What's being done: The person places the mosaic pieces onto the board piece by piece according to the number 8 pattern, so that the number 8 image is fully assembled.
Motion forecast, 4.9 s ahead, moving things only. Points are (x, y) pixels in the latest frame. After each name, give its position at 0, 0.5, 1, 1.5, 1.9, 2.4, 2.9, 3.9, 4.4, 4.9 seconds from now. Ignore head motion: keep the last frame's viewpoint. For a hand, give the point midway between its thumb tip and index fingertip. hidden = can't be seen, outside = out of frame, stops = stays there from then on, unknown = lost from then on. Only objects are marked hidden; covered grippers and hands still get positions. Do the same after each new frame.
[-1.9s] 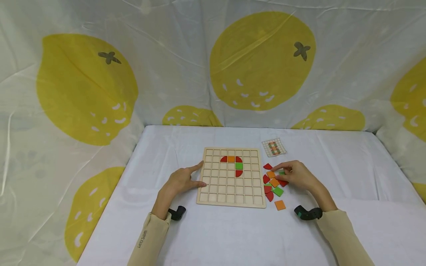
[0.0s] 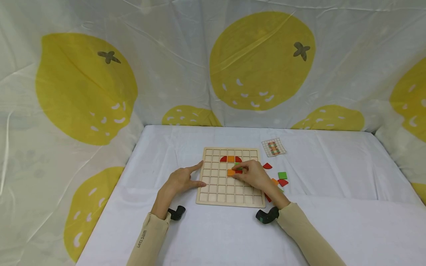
red quarter-circle tile: (268, 166) (268, 166) (268, 166) (268, 166) (268, 166) (268, 166) (268, 166) (259, 168) (229, 172) (224, 173)
right hand: (228, 173) (227, 174) (247, 173) (261, 174) (266, 172) (270, 170) (264, 167) (257, 170) (226, 174) (220, 174)

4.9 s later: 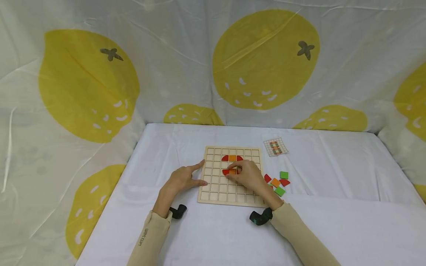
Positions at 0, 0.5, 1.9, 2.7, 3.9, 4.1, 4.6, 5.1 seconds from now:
right hand: (222, 173) (222, 172) (248, 169) (282, 176) (276, 174) stops

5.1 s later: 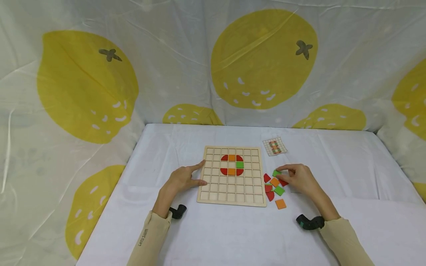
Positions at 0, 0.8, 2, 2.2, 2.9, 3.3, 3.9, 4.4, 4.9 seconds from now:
green square tile: (277, 173) (276, 170) (227, 164) stops
right hand: (273, 174) (275, 172) (224, 164) (224, 164) (221, 164) (222, 164) (256, 169) (261, 178) (264, 178)

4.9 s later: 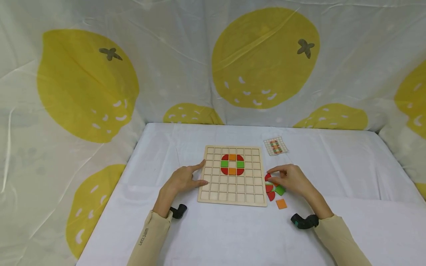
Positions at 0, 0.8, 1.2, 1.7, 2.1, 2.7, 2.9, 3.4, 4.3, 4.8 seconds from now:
red quarter-circle tile: (268, 177) (274, 171) (274, 168) (248, 177) (243, 179) (241, 179) stops
right hand: (265, 178) (272, 173) (272, 172) (245, 180) (239, 182) (238, 181) (237, 182) (246, 178) (273, 182) (273, 179)

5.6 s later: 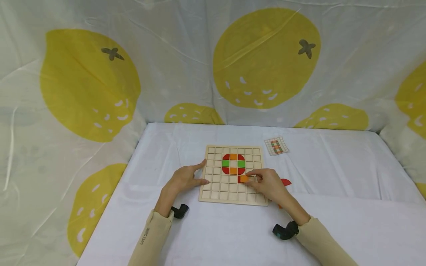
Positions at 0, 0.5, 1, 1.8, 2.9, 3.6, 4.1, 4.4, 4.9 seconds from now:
orange square tile: (244, 178) (236, 178) stops
green square tile: (282, 191) (282, 191) (282, 191) (282, 191) (280, 190) (281, 185) (270, 182) (252, 185) (244, 188)
right hand: (241, 181) (233, 179) (231, 180) (234, 179) (276, 190) (279, 187) (268, 185) (249, 188) (243, 189)

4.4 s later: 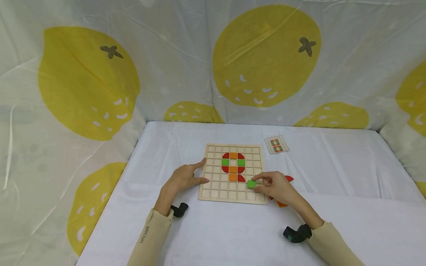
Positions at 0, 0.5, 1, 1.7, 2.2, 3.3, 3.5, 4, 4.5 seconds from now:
green square tile: (252, 184) (244, 186) stops
red quarter-circle tile: (270, 187) (270, 187) (270, 187) (270, 187) (270, 187) (271, 187) (271, 187) (270, 185) (253, 192)
right hand: (249, 187) (243, 188) (239, 188) (261, 178) (266, 185) (267, 190) (267, 191) (265, 188) (248, 195)

